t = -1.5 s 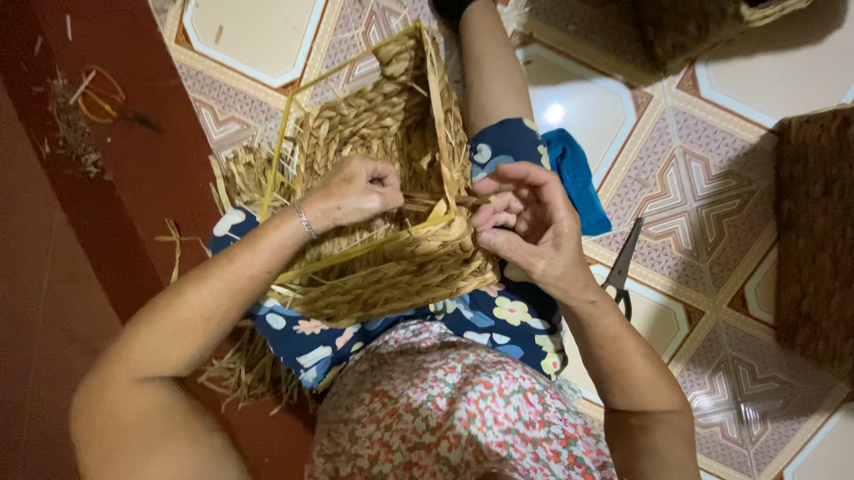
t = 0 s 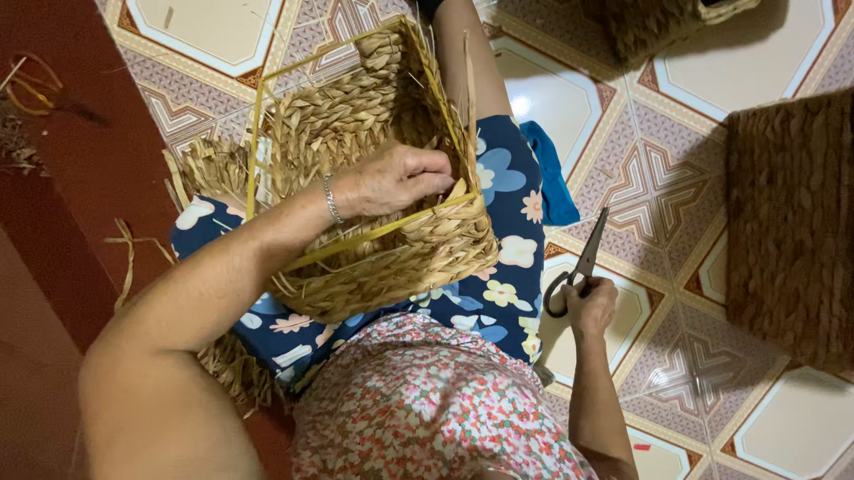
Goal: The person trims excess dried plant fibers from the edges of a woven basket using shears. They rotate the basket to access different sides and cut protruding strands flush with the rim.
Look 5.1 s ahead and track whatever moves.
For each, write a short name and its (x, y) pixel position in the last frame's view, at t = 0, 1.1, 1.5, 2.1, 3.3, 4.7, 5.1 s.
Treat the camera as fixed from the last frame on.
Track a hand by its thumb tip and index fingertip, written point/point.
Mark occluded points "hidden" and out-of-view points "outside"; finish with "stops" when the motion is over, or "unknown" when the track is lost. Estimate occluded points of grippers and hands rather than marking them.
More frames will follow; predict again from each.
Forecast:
woven basket with yellow wire rim: (371, 173) (372, 183) (372, 183) (372, 183) (319, 185) (286, 151) (286, 151)
large black-handled shears: (583, 267) (558, 249) (542, 240) (596, 237) (497, 218) (471, 258) (454, 224)
single dried fiber strand: (468, 91) (524, 87) (549, 113) hidden hidden hidden hidden
left hand: (447, 186)/(439, 188) (509, 135)/(495, 139) (524, 156)/(513, 152) unknown
right hand: (565, 286)/(591, 282) (544, 303)/(571, 231) (528, 286)/(549, 213) (582, 261)/(596, 226) (509, 228)/(502, 217) (489, 245)/(463, 275) (463, 189)/(455, 237)

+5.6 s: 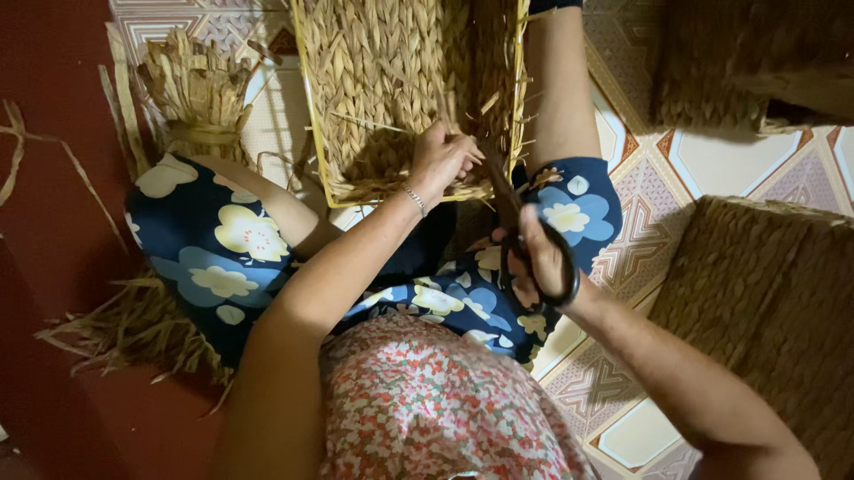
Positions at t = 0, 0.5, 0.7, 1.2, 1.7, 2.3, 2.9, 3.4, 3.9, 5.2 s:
large black-handled shears: (516, 220) (560, 226) (552, 216) (543, 200) (542, 209) (551, 211) (521, 208) (511, 213) (525, 219) (529, 207)
small bunch of dried fiber trimmings: (447, 113) (487, 112) (487, 113) (486, 119) (494, 123) (485, 104) (485, 104) (480, 97) (476, 90) (478, 67)
left hand: (467, 140)/(462, 137) (460, 172)/(452, 174) (454, 170)/(449, 173) (455, 177)/(450, 179) (453, 180)/(451, 181) (468, 162)/(465, 165) (476, 161)/(470, 164) (474, 156)/(469, 154) (481, 147)/(477, 156) (485, 115)/(482, 125)
right hand: (534, 205)/(506, 247) (548, 267)/(562, 219) (540, 259)/(552, 212) (543, 236)/(560, 199) (544, 236)/(545, 216) (565, 247)/(573, 213) (535, 186)/(516, 235) (523, 192)/(504, 237) (543, 197)/(510, 236) (545, 200)/(530, 257)

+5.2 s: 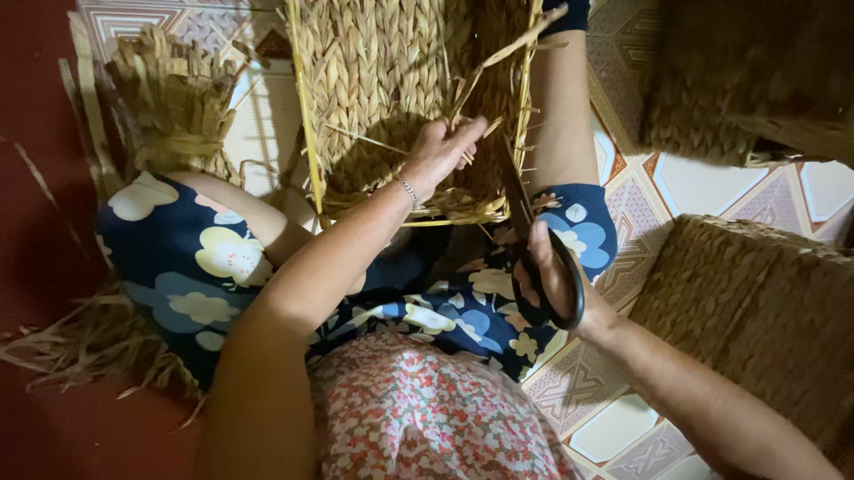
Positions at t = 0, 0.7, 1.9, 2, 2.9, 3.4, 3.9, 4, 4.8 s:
large black-handled shears: (524, 227) (528, 217) (558, 265) (556, 264) (525, 228) (506, 242) (514, 173) (511, 153) (501, 107)
small bunch of dried fiber trimmings: (474, 80) (479, 74) (488, 80) (489, 79) (488, 78) (455, 62) (412, 12) (442, 6) outside
left hand: (479, 128)/(474, 137) (477, 126)/(478, 131) (501, 147)/(493, 151) (499, 145)/(493, 148) (495, 147)/(487, 147) (452, 96)/(449, 97) (442, 43)/(445, 35) (469, 47)/(468, 45) (489, 20)/(480, 29)
right hand: (542, 221)/(522, 275) (558, 206)/(505, 229) (579, 277)/(535, 268) (576, 282)/(535, 269) (552, 225)/(506, 251) (516, 250)/(491, 249) (543, 175)/(491, 196) (539, 153)/(488, 192) (518, 109)/(480, 152)

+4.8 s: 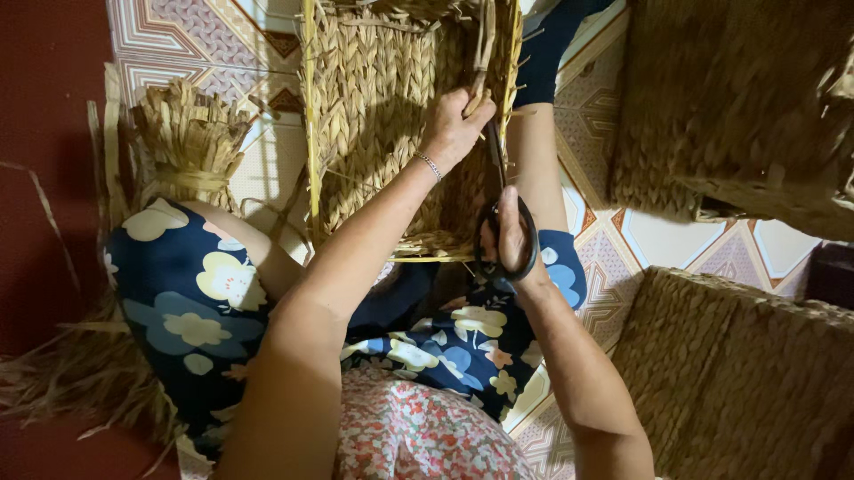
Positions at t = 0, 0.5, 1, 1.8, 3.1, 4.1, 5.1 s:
woven basket with yellow wire rim: (407, 128) (407, 128) (407, 128) (407, 128) (407, 128) (407, 128) (421, 145)
large black-handled shears: (500, 184) (510, 294) (538, 316) (439, 322) (367, 243) (363, 234) (458, 280)
small bunch of dried fiber trimmings: (480, 69) (392, 74) (167, 180) (201, 152) hidden hidden hidden
left hand: (490, 104)/(481, 110) (405, 114)/(414, 111) (167, 186)/(194, 181) (224, 162)/(233, 154) (290, 185)/(302, 171) (294, 190)/(321, 186) (346, 133)/(292, 94)
right hand: (515, 188)/(480, 221) (537, 308)/(489, 300) (519, 324)/(513, 301) (462, 343)/(419, 316) (354, 214)/(358, 250) (353, 201)/(351, 233) (439, 302)/(439, 290)

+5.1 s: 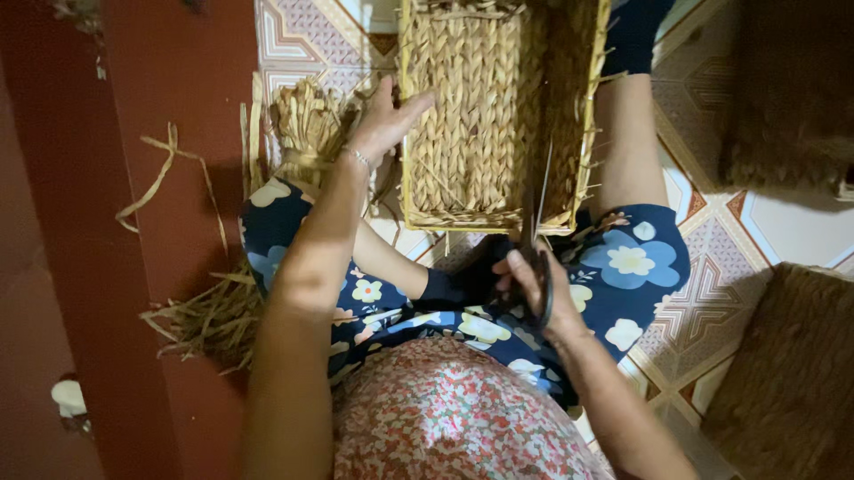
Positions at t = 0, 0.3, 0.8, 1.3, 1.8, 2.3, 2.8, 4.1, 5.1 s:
woven basket with yellow wire rim: (496, 107) (504, 100) (605, 151) (699, 246) (655, 234) (642, 259) (637, 240) stops
large black-handled shears: (532, 233) (542, 244) (667, 275) (825, 338) (825, 314) (834, 303) outside (789, 305) (848, 316)
left hand: (431, 100)/(387, 77) (414, 109)/(409, 86) (448, 171)/(441, 123) (566, 350)/(544, 279) (547, 313)/(568, 274) (420, 264)/(422, 256) (613, 237)/(577, 239) (656, 247)/(653, 247) (705, 205)/(695, 204)
right hand: (513, 251)/(513, 246) (521, 245)/(522, 227) (622, 276)/(643, 250) (764, 332)/(798, 314) (763, 329)/(781, 308) (778, 326)/(789, 292) (844, 364)/outside (791, 330)/(815, 321) (843, 368)/outside

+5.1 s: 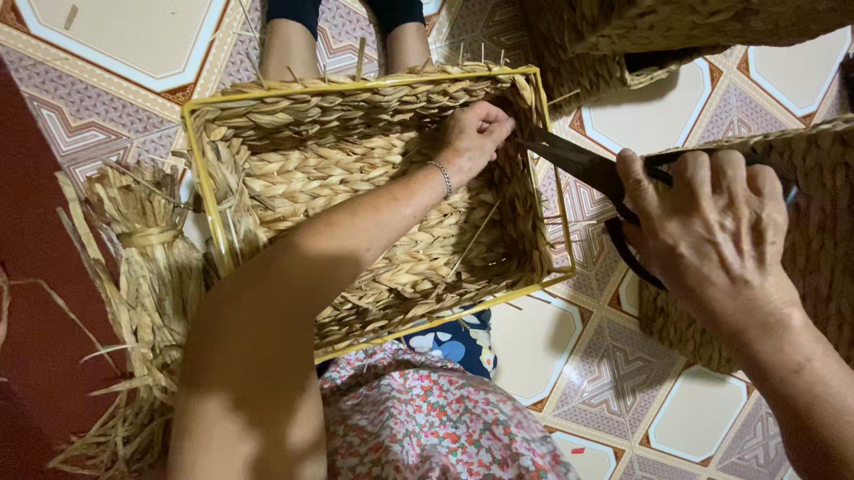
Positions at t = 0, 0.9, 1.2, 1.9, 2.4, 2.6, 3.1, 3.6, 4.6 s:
woven basket with yellow wire rim: (380, 211) (380, 211) (380, 211) (353, 239) (362, 260) (372, 258) (392, 221) (391, 183) (360, 215)
large black-handled shears: (614, 180) (581, 170) (573, 200) (530, 338) (506, 356) (509, 357) (557, 319) (591, 211) (549, 241)
left hand: (510, 123)/(504, 126) (497, 148)/(492, 151) (442, 191)/(431, 195) (346, 316)/(354, 303) (333, 333)/(346, 319) (303, 327)/(294, 305) (238, 282)/(197, 235) (229, 250)/(190, 209) (193, 283)/(185, 258)
right hand: (633, 227)/(630, 154) (607, 194)/(592, 159) (609, 227)/(582, 176) (563, 388)/(536, 316) (541, 393)/(514, 332) (521, 391)/(512, 330) (543, 336)/(565, 294) (574, 245)/(592, 218) (530, 289)/(569, 242)

